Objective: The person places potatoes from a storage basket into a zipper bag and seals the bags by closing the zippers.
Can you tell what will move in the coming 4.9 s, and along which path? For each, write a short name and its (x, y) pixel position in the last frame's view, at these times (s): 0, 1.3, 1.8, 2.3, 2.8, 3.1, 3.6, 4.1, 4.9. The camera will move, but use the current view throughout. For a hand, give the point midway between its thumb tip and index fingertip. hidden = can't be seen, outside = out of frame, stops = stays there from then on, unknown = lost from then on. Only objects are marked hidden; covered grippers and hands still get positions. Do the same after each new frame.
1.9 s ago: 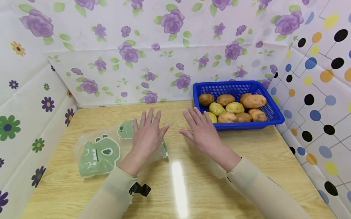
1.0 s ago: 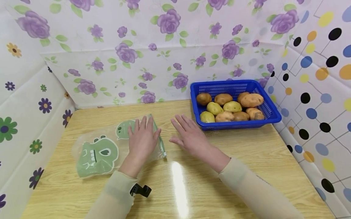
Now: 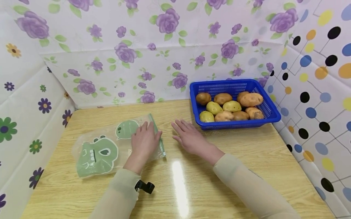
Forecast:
clear zipper bag with green cartoon print: (118, 148) (121, 141) (126, 133) (134, 125) (137, 122) (137, 119) (138, 115) (140, 114) (138, 115)
left hand: (155, 126) (152, 125) (157, 121) (161, 119) (159, 115) (155, 110) (149, 100) (145, 99) (150, 98)
right hand: (171, 129) (167, 128) (167, 125) (170, 125) (173, 120) (171, 120) (173, 114) (175, 108) (178, 104)

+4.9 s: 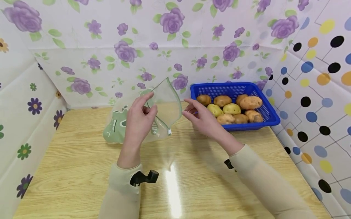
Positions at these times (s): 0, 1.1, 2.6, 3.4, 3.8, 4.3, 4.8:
plump yellow potato: (209, 120) (209, 120) (208, 119) (208, 116) (209, 109) (207, 100) (190, 98)
right hand: (181, 106) (212, 112) (204, 118) (204, 114) (206, 109) (204, 98) (188, 97)

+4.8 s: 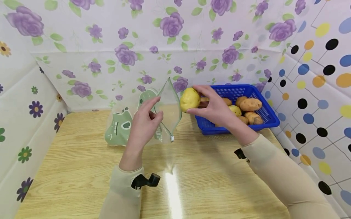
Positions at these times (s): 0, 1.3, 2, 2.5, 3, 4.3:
right hand: (188, 99) (185, 102) (201, 99) (200, 100) (198, 100) (200, 97)

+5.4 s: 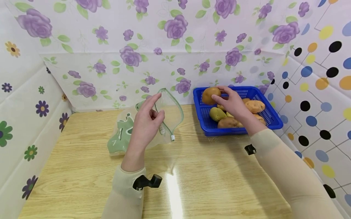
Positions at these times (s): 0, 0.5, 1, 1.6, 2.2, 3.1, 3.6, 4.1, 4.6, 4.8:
dark brown potato: (211, 96) (206, 97) (195, 98) (179, 104) (173, 110) hidden hidden hidden hidden hidden
right hand: (211, 92) (207, 93) (197, 95) (182, 100) (174, 105) (181, 103) (195, 100) (207, 99) (212, 103) (212, 106)

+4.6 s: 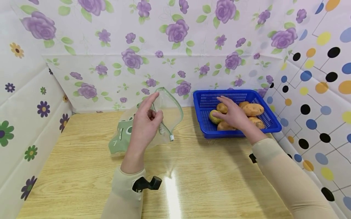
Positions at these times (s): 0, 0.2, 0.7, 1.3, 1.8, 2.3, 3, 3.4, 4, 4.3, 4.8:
oval yellow potato: (216, 116) (216, 116) (217, 116) (217, 116) (216, 116) (212, 116) (211, 113) (212, 108) (208, 104) (205, 102) (198, 102)
right hand: (212, 106) (212, 108) (213, 113) (212, 114) (212, 114) (209, 115) (207, 112) (208, 106) (205, 103) (201, 101) (194, 101)

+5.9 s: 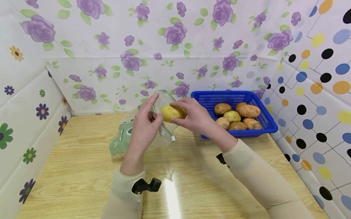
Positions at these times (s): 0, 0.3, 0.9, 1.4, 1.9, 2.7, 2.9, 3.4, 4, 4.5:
right hand: (169, 112) (169, 115) (182, 109) (196, 110) (217, 108) (237, 105) (241, 105) (246, 107) (246, 109) (246, 110)

